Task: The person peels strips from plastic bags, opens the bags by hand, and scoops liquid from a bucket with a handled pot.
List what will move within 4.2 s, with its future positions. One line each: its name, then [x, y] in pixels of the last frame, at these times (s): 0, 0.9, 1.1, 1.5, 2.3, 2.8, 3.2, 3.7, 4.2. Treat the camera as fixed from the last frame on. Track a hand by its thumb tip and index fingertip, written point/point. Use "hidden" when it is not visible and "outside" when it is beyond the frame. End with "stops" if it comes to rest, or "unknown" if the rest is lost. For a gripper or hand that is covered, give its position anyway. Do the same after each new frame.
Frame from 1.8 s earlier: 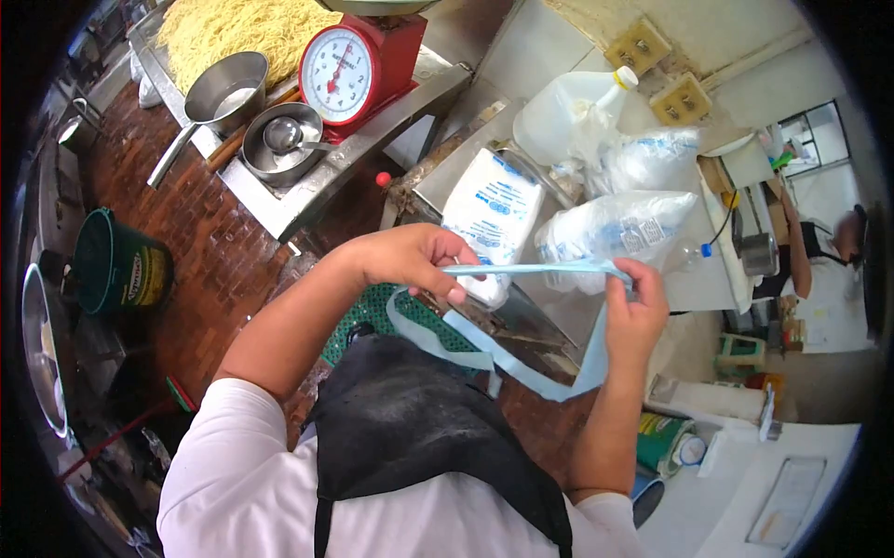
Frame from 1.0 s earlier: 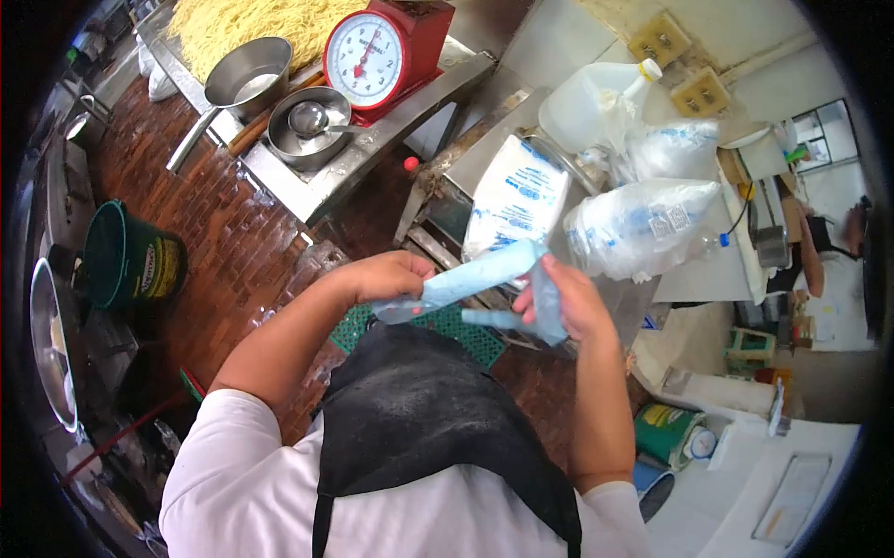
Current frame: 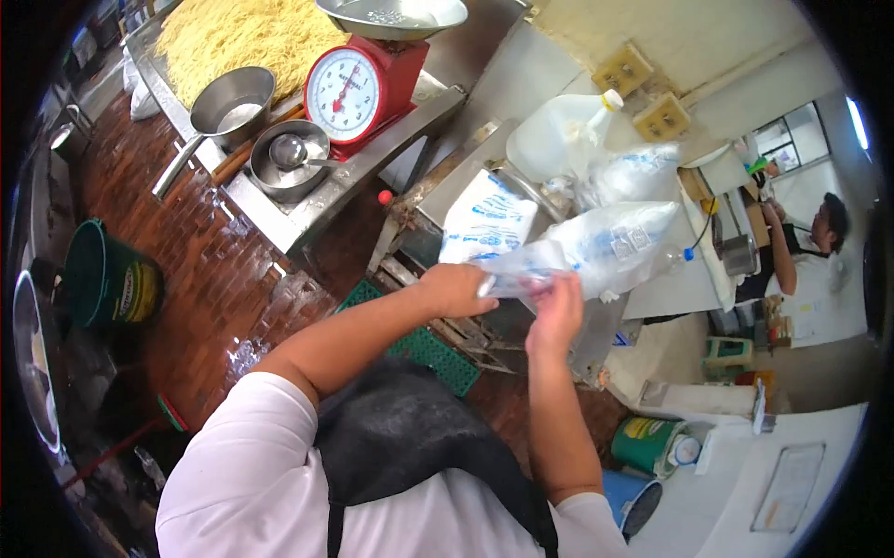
light blue label backing strip: [440, 354] [509, 375] [520, 368] [527, 374] [521, 369] [568, 357] [585, 369] [566, 313] [557, 307]
clear plastic bag: [520, 272] [575, 347] [569, 350] [577, 372] [579, 360] [612, 368] [652, 366] [659, 233] [637, 232]
left hand: [494, 306]/[474, 286] [584, 328]/[578, 330] [575, 302]/[572, 313] [577, 300]/[572, 313] [545, 282]/[552, 293] [600, 282]/[605, 270] [599, 368]/[622, 358] [592, 211]/[590, 223] [578, 241]/[574, 246]
right hand: [563, 274]/[548, 270] [593, 271]/[601, 267] [606, 289]/[638, 277] [592, 346]/[602, 340] [635, 332]/[635, 339] [581, 382]/[583, 372] [681, 336]/[669, 335] [668, 253]/[661, 242] [611, 267]/[605, 261]

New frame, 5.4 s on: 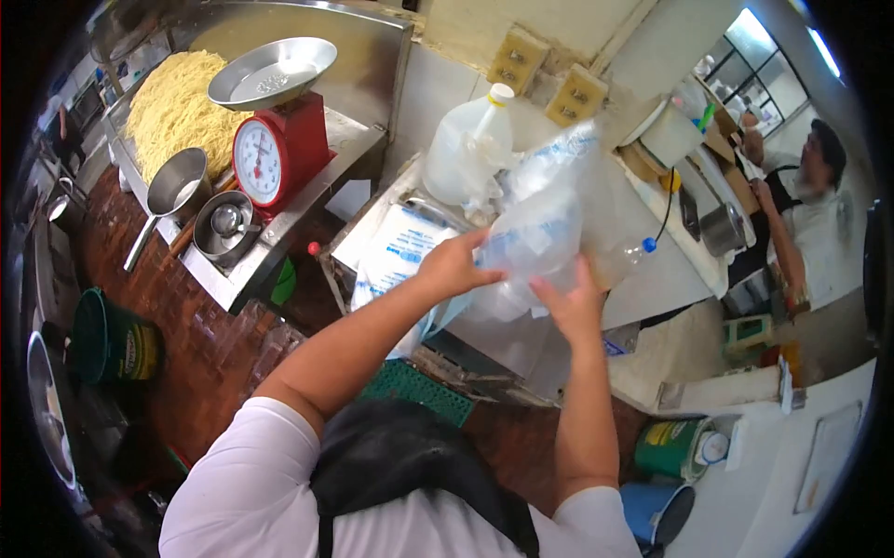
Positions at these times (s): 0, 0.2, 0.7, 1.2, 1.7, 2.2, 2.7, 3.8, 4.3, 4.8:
light blue label backing strip: [440, 315] [414, 329] [468, 305] [462, 321] [440, 275] [392, 285] [417, 304] [437, 327] [435, 325] [438, 275]
clear plastic bag: [538, 244] [523, 257] [528, 247] stops
small white printed sticker: hidden hidden hidden hidden hidden hidden hidden [438, 321] [436, 320] [455, 313]
left hand: [500, 281]/[491, 239] [488, 262]/[478, 232] [412, 313]/[433, 293] [356, 317]/[366, 311] [412, 393]/[450, 356] [361, 176]/[397, 184] [414, 239]/[438, 249] [449, 286]/[462, 308] [448, 290]/[455, 312] [438, 263]/[456, 256]
right hand: [534, 283]/[572, 244] [563, 279]/[606, 262] [530, 306]/[529, 302] [630, 331]/[622, 323] [492, 265]/[489, 262] [384, 383]/[383, 374] [423, 364]/[411, 362] [446, 340]/[451, 315] [445, 332]/[450, 317] [457, 320]/[467, 315]

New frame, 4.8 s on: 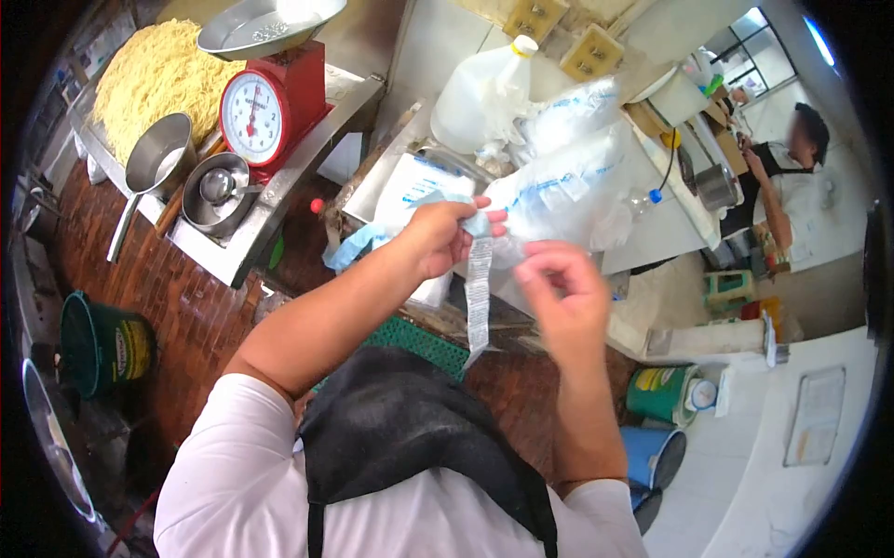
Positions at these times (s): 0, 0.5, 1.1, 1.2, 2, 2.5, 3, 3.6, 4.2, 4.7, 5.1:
light blue label backing strip: [475, 223] [483, 138] [513, 131] [521, 134] [275, 232] [377, 269] [369, 267] [388, 273] [404, 255] [374, 249] [389, 257]
clear plastic bag: hidden hidden hidden hidden [407, 274] [443, 274] [483, 348] [494, 332] [473, 331] [461, 316] [463, 307]
small white printed sticker: [520, 259] [580, 190] [584, 195] [587, 195] [579, 189] stops
left hand: [476, 210]/[491, 204] [572, 192]/[553, 135] [577, 196]/[564, 159] [577, 196]/[567, 160] [336, 245]/[349, 230] [419, 294]/[409, 271] [409, 317]/[438, 277] [475, 282]/[477, 291] [463, 280]/[451, 282] [441, 272]/[424, 249] [445, 273]/[441, 275]
right hand: [523, 266]/[533, 261] [585, 192]/[591, 192] [597, 193]/[615, 183] [606, 190]/[623, 181] [422, 281]/[427, 273] [478, 263]/[470, 265] [541, 255]/[533, 247] [472, 271]/[476, 262] [539, 285]/[523, 292] [509, 290]/[506, 294] [496, 287]/[490, 293]

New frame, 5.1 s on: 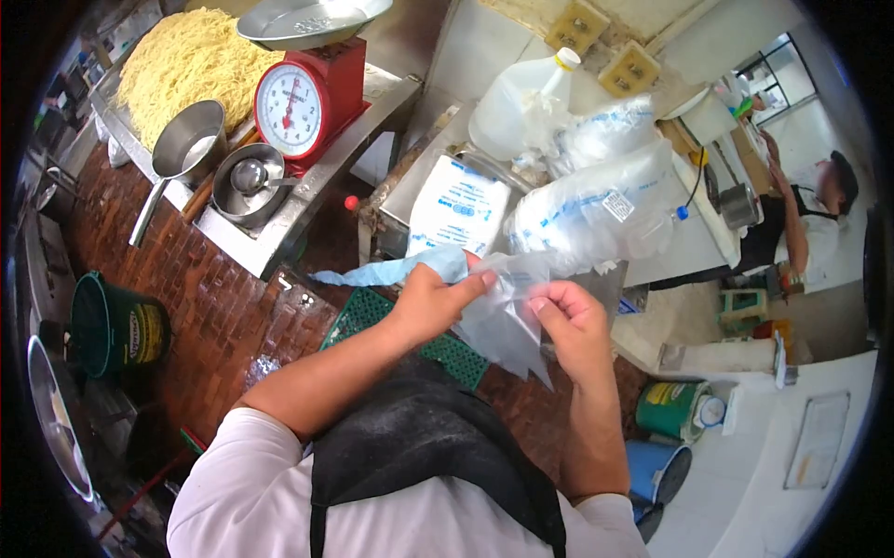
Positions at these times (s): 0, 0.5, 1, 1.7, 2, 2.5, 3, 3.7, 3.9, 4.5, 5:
light blue label backing strip: [436, 261] [434, 249] [438, 257] [447, 268] [447, 286] [505, 229] [556, 113] [511, 197] [498, 203] [480, 228] [523, 199]
clear plastic bag: [506, 314] [501, 315] [506, 318] [504, 332] [521, 330] [522, 339] [636, 236] [592, 218] [604, 214] [598, 221] [609, 200]
left hand: [491, 279]/[485, 281] [489, 272]/[480, 272] [491, 283]/[480, 280] [497, 299]/[494, 299] [475, 261]/[476, 269] [507, 297]/[570, 262] [601, 150]/[607, 160] [548, 204]/[556, 209] [543, 207]/[546, 214] [536, 230]/[531, 227] [595, 229]/[581, 175]
right hand: [539, 296]/[531, 301] [540, 291]/[532, 284] [524, 296]/[531, 305] [506, 314]/[526, 316] [596, 290]/[610, 268] [540, 408]/[532, 409] [707, 193]/[700, 178] [585, 238]/[592, 217] [578, 246]/[581, 222] [564, 255]/[569, 238] [609, 234]/[637, 188]

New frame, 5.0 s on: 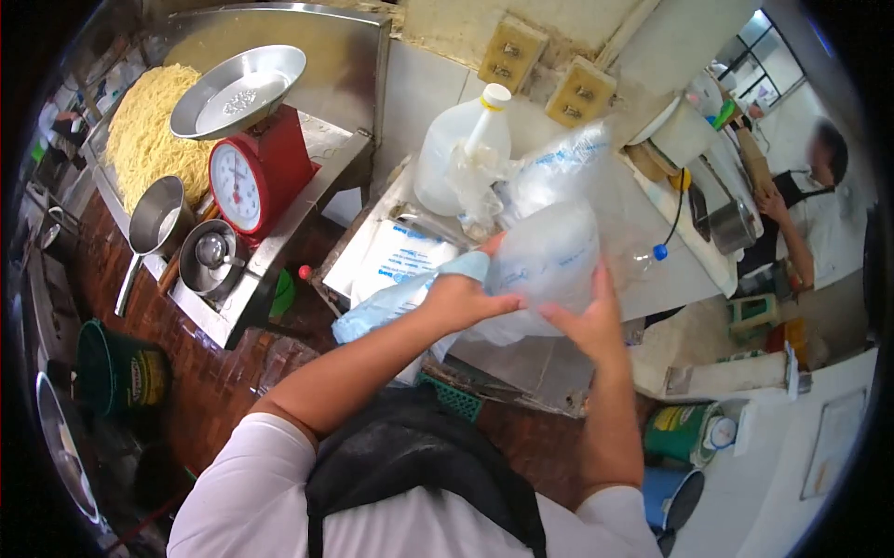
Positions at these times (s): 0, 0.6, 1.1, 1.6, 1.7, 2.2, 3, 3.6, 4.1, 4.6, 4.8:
light blue label backing strip: [440, 276] [412, 311] [427, 355] [424, 364] [423, 360] [431, 347] [479, 230] [506, 220] [511, 221] [430, 232] [315, 318]
clear plastic bag: [545, 265] [532, 278] stops
small white printed sticker: hidden hidden [430, 362] [425, 373] [424, 370] [431, 362] [552, 278] [572, 270] [575, 273] [556, 284] [546, 290]
left hand: [524, 304]/[513, 237] [421, 250]/[454, 264] [427, 343]/[442, 349] [430, 349]/[441, 356] [432, 344]/[437, 354] [435, 325]/[443, 338] [539, 283]/[534, 213] [561, 271]/[556, 215] [564, 267]/[563, 230] [499, 271]/[501, 222] [320, 253]/[354, 230]
right hand: [541, 310]/[584, 244] [464, 365]/[475, 346] [434, 385]/[435, 383] [440, 394]/[438, 373] [441, 391]/[438, 371] [445, 374]/[447, 364] [552, 278]/[561, 272] [568, 278]/[584, 263] [588, 274]/[613, 260] [607, 298]/[627, 287] [495, 357]/[495, 352]

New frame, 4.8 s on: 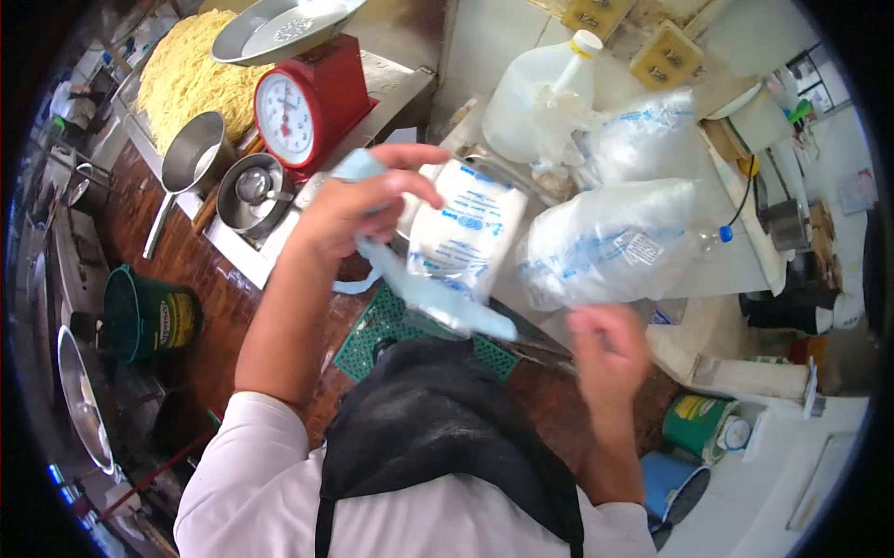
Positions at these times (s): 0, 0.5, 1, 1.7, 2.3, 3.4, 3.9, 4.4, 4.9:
light blue label backing strip: [384, 258] [367, 298] [399, 317] [347, 269] [391, 298] [393, 298] [376, 297] [393, 285] [400, 289]
clear plastic bag: hidden [444, 293] [444, 300] [472, 358] [437, 420] [447, 420] [439, 418] [466, 393] [511, 402]
left hand: [402, 181]/[436, 161] [413, 355]/[425, 325] [426, 337]/[433, 309] [401, 284]/[434, 279] [454, 374]/[452, 363] [443, 384]/[446, 368] [441, 368]/[442, 363] [454, 331]/[457, 329] [462, 344]/[466, 343]
right hand: [579, 319]/[580, 313] [459, 298]/[466, 293] [458, 288]/[461, 286] [596, 312]/[584, 275] [450, 384]/[472, 340] [460, 379]/[475, 374] [461, 369]/[448, 350] [482, 330]/[495, 313] [501, 345]/[499, 338]

